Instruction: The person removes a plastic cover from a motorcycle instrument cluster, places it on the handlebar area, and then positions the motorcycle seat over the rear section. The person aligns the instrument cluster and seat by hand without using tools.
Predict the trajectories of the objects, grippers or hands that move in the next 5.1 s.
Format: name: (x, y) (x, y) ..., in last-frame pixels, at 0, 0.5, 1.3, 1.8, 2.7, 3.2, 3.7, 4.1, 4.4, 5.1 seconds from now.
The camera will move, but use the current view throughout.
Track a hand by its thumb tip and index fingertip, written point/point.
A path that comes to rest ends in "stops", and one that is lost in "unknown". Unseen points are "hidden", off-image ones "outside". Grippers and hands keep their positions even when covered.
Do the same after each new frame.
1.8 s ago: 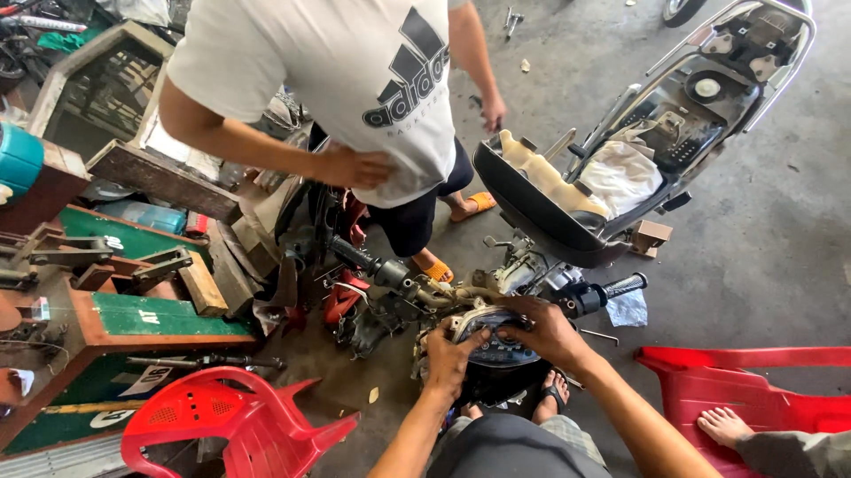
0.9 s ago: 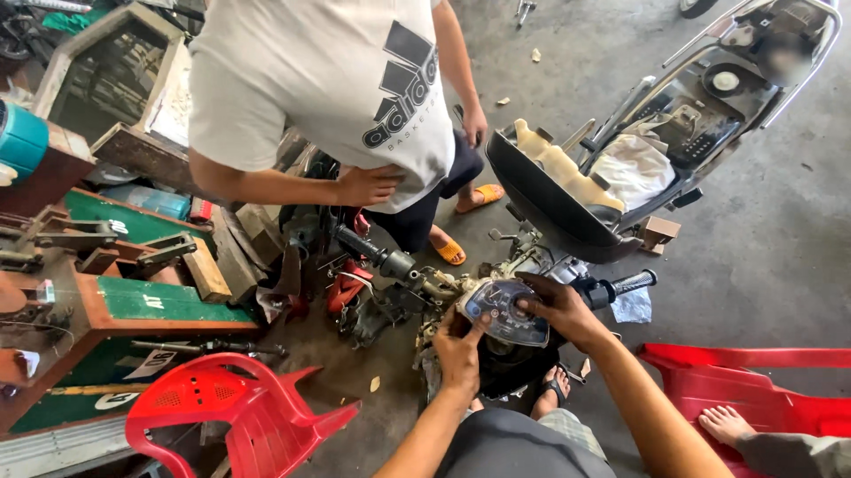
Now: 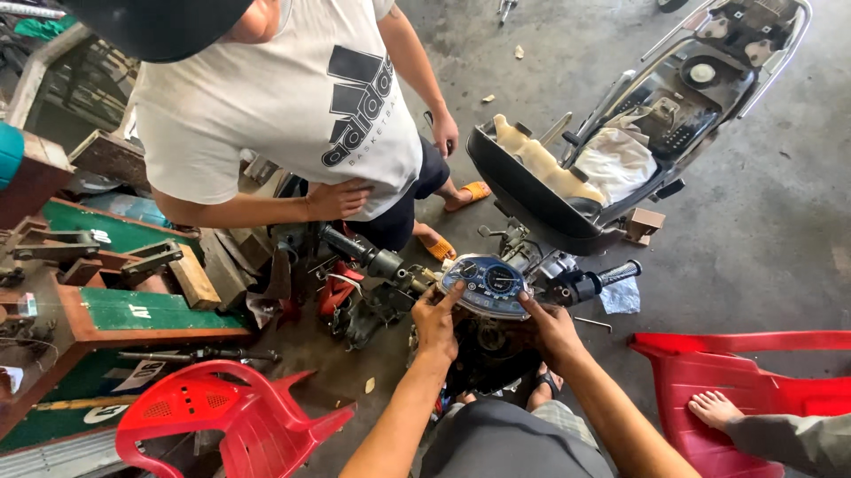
blue-faced instrument cluster: (485, 285) (486, 290) (485, 297) (484, 297) (511, 309) (497, 310) (496, 304) (502, 301) (505, 302) (499, 295)
clear plastic film: (485, 284) (486, 288) (484, 296) (484, 295) (514, 310) (501, 309) (504, 304) (509, 296) (521, 307) (498, 314)
left hand: (462, 285)/(458, 277) (461, 300)/(445, 288) (451, 284)/(444, 277) (447, 286)/(438, 279) (545, 285)/(544, 285) (530, 288)/(528, 282) (512, 291)/(521, 280) (498, 312)/(515, 301) (522, 312)/(541, 287) (494, 329)/(494, 320)
right hand: (527, 296)/(513, 308) (520, 313)/(508, 303) (506, 320)/(503, 302) (503, 320)/(503, 305) (503, 323)/(506, 308) (503, 323)/(506, 304) (506, 322)/(509, 303) (514, 319)/(508, 302) (539, 308)/(507, 306) (544, 303)/(516, 300)

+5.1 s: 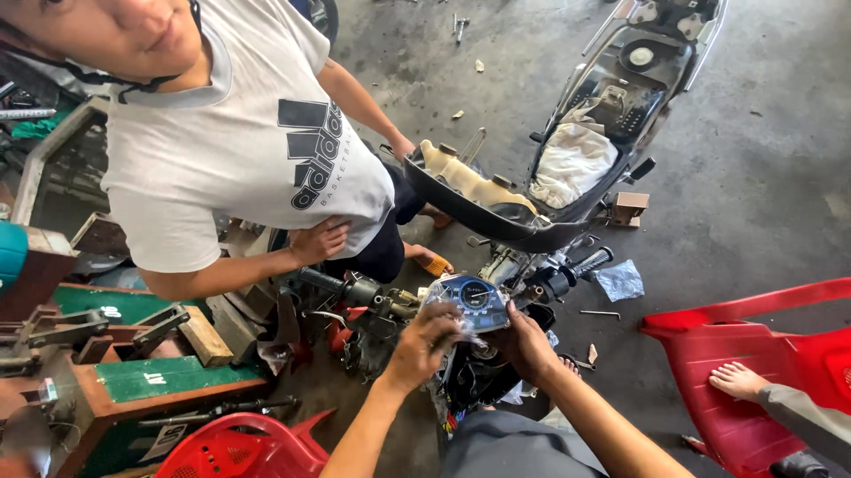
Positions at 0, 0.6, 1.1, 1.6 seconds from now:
clear plastic film: (455, 323) (379, 320) (420, 390) (430, 382)
left hand: (457, 338)/(455, 329) (349, 311)/(346, 310) (414, 367)/(408, 345) (433, 299)/(421, 279)

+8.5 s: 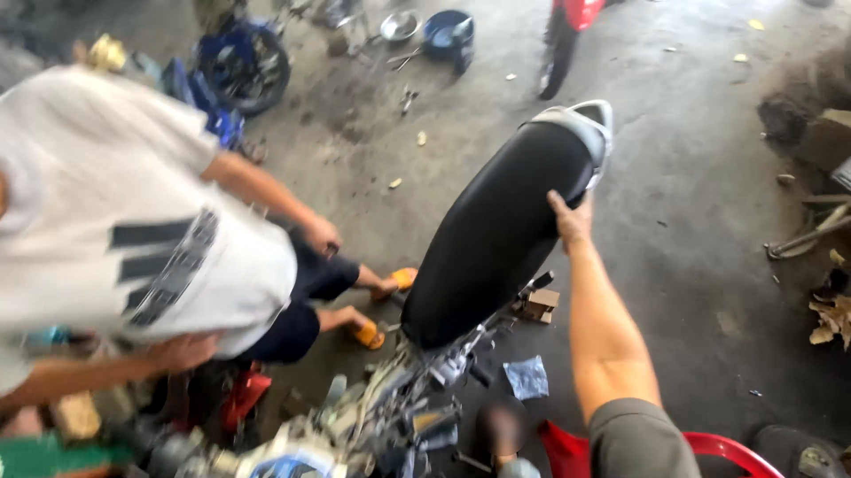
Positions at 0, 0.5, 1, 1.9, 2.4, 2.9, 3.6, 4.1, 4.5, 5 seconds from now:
blue-faced instrument cluster: (287, 465) (287, 465) (287, 465) (287, 465) (287, 465) (287, 465) (287, 465) (287, 465) outside (334, 473)
black motorcycle seat: (495, 236) (478, 241) (517, 229) stops
grey plastic handlebar cover: hidden hidden (311, 408) outside outside outside outside outside (394, 447) (355, 422)
right hand: (549, 192)/(583, 176) (521, 218)/(557, 204) (493, 375)/(496, 356) outside outside outside outside outside outside/(459, 430) (420, 439)/(403, 380)

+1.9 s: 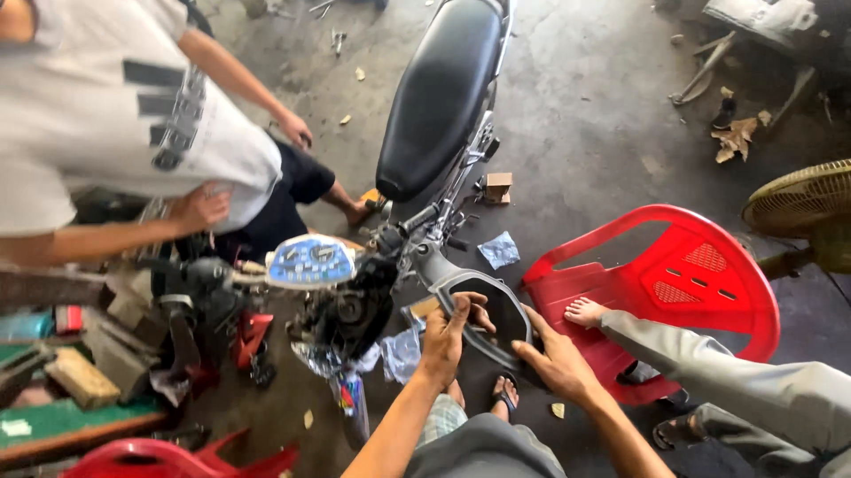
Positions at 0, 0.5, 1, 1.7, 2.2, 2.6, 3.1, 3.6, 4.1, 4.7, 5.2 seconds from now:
blue-faced instrument cluster: (311, 262) (311, 262) (311, 262) (311, 262) (311, 262) (328, 260) (317, 255) (305, 234) (310, 233) (301, 227) (303, 227)
grey plastic handlebar cover: (481, 312) (501, 333) (488, 330) (514, 263) (447, 232) (356, 222) (328, 233) (326, 227) (318, 249) stops
left hand: (463, 300)/(482, 303) (439, 334)/(427, 312) (432, 340)/(433, 334) (481, 442)/(490, 414) (383, 450)/(385, 441) (343, 293)/(329, 284) (340, 275)/(302, 281) (318, 257)/(301, 263) (325, 264)/(303, 272) (313, 251)/(298, 252) (312, 245)/(311, 247)
right hand: (516, 346)/(523, 307) (540, 342)/(513, 341) (528, 338)/(499, 337) (551, 309)/(542, 282) (495, 270)/(490, 223) (413, 235)/(398, 187) (381, 233)/(357, 191) (367, 219)/(353, 189) (359, 235)/(339, 208) (361, 243)/(339, 211) (365, 254)/(335, 208)

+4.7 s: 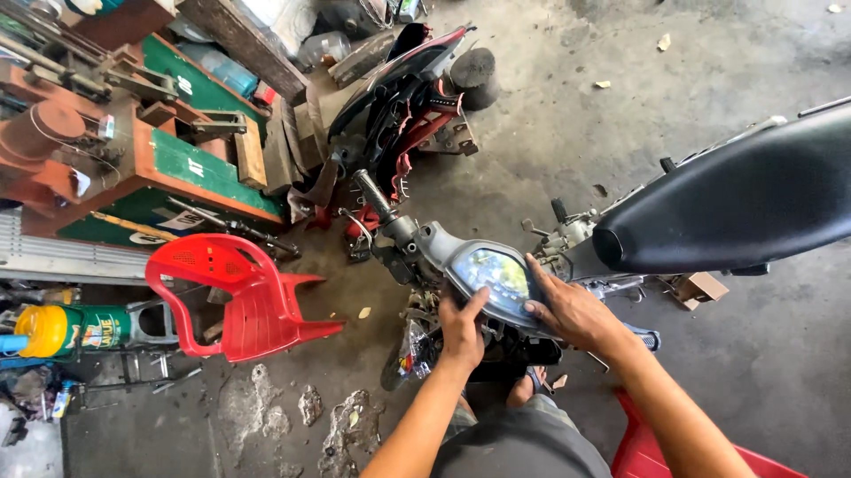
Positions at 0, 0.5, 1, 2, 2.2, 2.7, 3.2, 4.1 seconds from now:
blue-faced instrument cluster: (493, 280) (495, 278) (498, 278) (496, 286) (497, 288) (497, 281) (494, 269) (501, 256)
grey plastic handlebar cover: (485, 275) (488, 273) (491, 272) (487, 280) (488, 281) (488, 275) (487, 264) (496, 248)
left hand: (482, 292)/(466, 264) (484, 275)/(479, 262) (470, 257)/(476, 252) (453, 271)/(471, 263) (451, 272)/(470, 265) (447, 264)/(467, 258) (452, 249)/(472, 246) (463, 223)/(478, 229)
right hand: (527, 308)/(533, 252) (523, 331)/(532, 250) (521, 331)/(530, 249) (525, 344)/(529, 256) (523, 346)/(526, 256) (523, 339)/(526, 251) (518, 324)/(535, 250) (523, 297)/(543, 255)

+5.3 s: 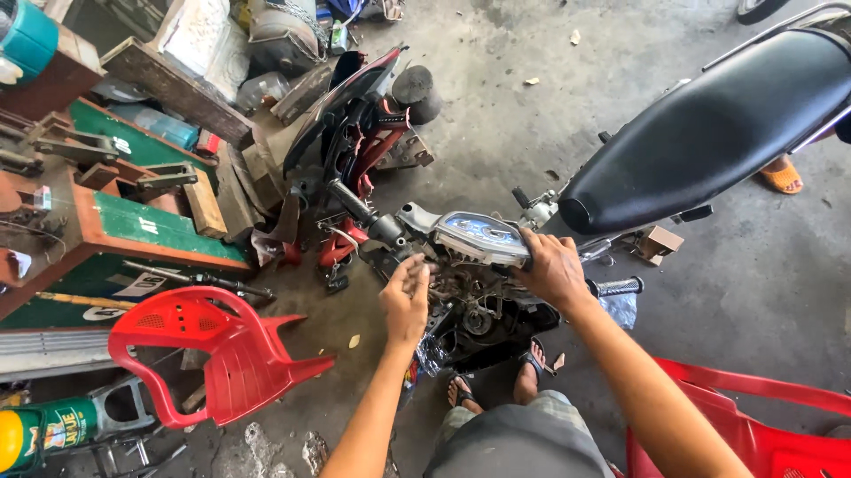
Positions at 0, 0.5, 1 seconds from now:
left hand: (424, 267)/(423, 255) (424, 275)/(418, 258) (414, 361)/(414, 348)
right hand: (514, 272)/(521, 228) (511, 270)/(526, 218) (562, 303)/(608, 245)

